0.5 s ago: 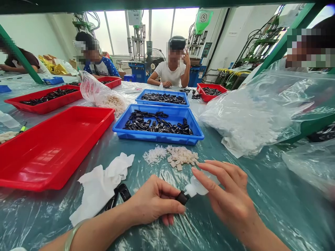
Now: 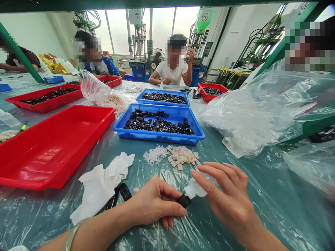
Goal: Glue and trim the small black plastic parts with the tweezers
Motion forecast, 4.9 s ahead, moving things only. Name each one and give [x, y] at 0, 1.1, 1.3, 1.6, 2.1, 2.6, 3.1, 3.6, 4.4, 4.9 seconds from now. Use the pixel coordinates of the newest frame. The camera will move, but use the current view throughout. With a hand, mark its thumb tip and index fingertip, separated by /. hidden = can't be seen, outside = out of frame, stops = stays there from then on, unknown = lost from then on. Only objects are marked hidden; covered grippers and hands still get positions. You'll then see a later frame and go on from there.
small translucent glue bottle: [199, 186] [200, 188] [200, 188] [200, 189] [201, 189] [201, 189] [201, 190] [200, 191] [200, 190] [204, 172]
small black plastic shell: [184, 201] [184, 201] [184, 202] [184, 202] [184, 202] [184, 202] [184, 203] [185, 205] [185, 205] [181, 192]
left hand: [190, 214]/[186, 218] [193, 213]/[188, 217] [192, 213]/[187, 217] [191, 214]/[188, 218] [193, 213]/[188, 218] [190, 214]/[188, 217] [190, 215]/[184, 219] [194, 216]/[185, 224] [196, 216]/[189, 221] [192, 204]/[189, 201]
right hand: [214, 178]/[192, 175] [214, 178]/[194, 178] [212, 178]/[194, 179] [213, 178]/[194, 179] [213, 178]/[194, 180] [211, 181]/[195, 181] [213, 185]/[195, 182] [211, 186]/[193, 182] [212, 178]/[195, 179] [203, 172]/[199, 162]

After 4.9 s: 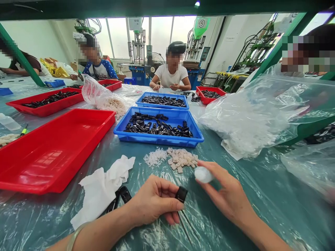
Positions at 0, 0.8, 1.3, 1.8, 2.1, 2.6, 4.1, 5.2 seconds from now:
small translucent glue bottle: [204, 174] [213, 166] stops
small black plastic shell: [181, 195] [172, 178] [173, 181] [175, 183] [176, 185] [178, 188] [182, 197] [170, 174]
left hand: [192, 206]/[190, 204] [179, 183]/[180, 183] [179, 184]/[182, 184] [179, 185]/[182, 191] [181, 189]/[183, 192] [184, 194]/[185, 196] [189, 206]/[189, 211] [177, 182]/[177, 185]
right hand: [203, 175]/[198, 165] [197, 177]/[190, 167] [186, 184]/[176, 173] [189, 180]/[181, 179] [188, 180]/[184, 184] [191, 179]/[186, 183] [187, 197]/[182, 192] [185, 195]/[179, 177]

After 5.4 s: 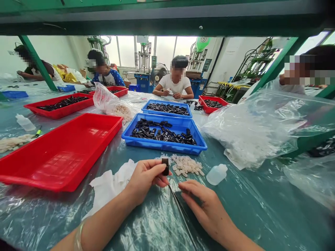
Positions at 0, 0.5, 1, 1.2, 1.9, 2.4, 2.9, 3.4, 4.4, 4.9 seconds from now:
small black plastic shell: [165, 166] [166, 169] [169, 172] [174, 179] [185, 201] [185, 201] [186, 202] [185, 200] stops
left hand: [169, 164]/[171, 171] [161, 154]/[175, 170] [167, 160]/[178, 175] [178, 180]/[182, 186] [189, 209]/[191, 214] [188, 207]/[190, 214] [191, 206]/[194, 212] [190, 204]/[194, 212] [183, 205]/[177, 213] [182, 205]/[175, 212]
right hand: [183, 191]/[174, 188] [160, 170]/[157, 174] [173, 172]/[172, 180] [183, 179]/[184, 186] [193, 201]/[191, 195] [193, 201]/[189, 194] [193, 200]/[189, 196] [193, 202]/[188, 192] [192, 200]/[186, 190] [190, 199]/[183, 191]

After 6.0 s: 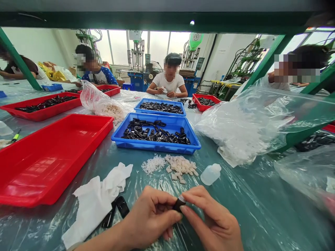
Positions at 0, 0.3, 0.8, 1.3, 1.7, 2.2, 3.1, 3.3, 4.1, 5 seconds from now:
small black plastic shell: [179, 205] [179, 205] [179, 206] [179, 207] [178, 208] [179, 208] [171, 190] [150, 161] [73, 146] [80, 140]
small black plastic shell: [122, 206] [122, 206] [122, 206] [122, 206] [122, 206] [122, 206] [122, 206] [122, 206] [122, 206] [166, 178]
left hand: [181, 216]/[177, 223] [182, 217]/[174, 225] [184, 216]/[176, 223] [185, 219]/[178, 226] [184, 219]/[175, 226] [185, 220]/[180, 228] [177, 202]/[183, 197] [152, 164]/[153, 166] [110, 141]/[108, 136] [171, 176]/[174, 181]
right hand: [185, 207]/[181, 199] [184, 208]/[178, 201] [184, 208]/[180, 194] [184, 209]/[178, 200] [183, 209]/[175, 204] [183, 211]/[182, 207] [183, 194]/[177, 179] [181, 193]/[177, 179] [177, 196]/[173, 184] [178, 196]/[172, 187]

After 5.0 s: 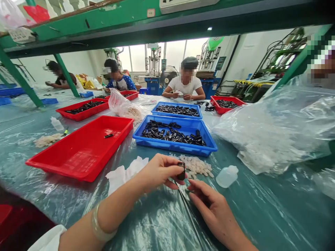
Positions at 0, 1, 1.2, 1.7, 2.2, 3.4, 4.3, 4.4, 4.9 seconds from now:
small translucent glue bottle: [227, 176] [227, 176] [227, 176] [226, 174] [212, 185] [209, 190] stops
small black plastic shell: [181, 172] [182, 177] [183, 179] [185, 182] [194, 198] [195, 204] stops
left hand: [186, 169]/[188, 175] [185, 166]/[189, 178] [188, 172]/[190, 181] [192, 187]/[194, 188] [200, 203]/[202, 205] [201, 212]/[201, 219] stops
right hand: [192, 191]/[186, 182] [211, 183]/[211, 167] [217, 172]/[251, 153] [217, 172]/[225, 163] [221, 183]/[206, 171] [220, 184]/[203, 180] [222, 184]/[204, 181] stops

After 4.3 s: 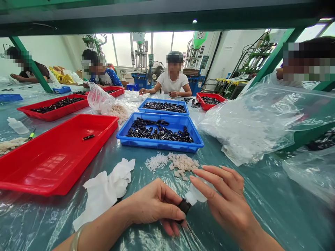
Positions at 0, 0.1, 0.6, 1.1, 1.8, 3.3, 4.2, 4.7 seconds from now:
small black plastic shell: [184, 207] [184, 207] [185, 208] [185, 209] [184, 209] [185, 212] stops
left hand: [189, 217]/[190, 220] [189, 217]/[190, 221] [189, 218]/[191, 223] [188, 219]/[190, 225] [189, 218]/[190, 223] [190, 220]/[190, 227] stops
right hand: [209, 183]/[192, 182] [210, 183]/[192, 182] [210, 183]/[193, 183] [207, 183]/[192, 184] [209, 185]/[192, 185] [211, 192]/[191, 187] [208, 193]/[191, 186] [207, 186]/[191, 185]

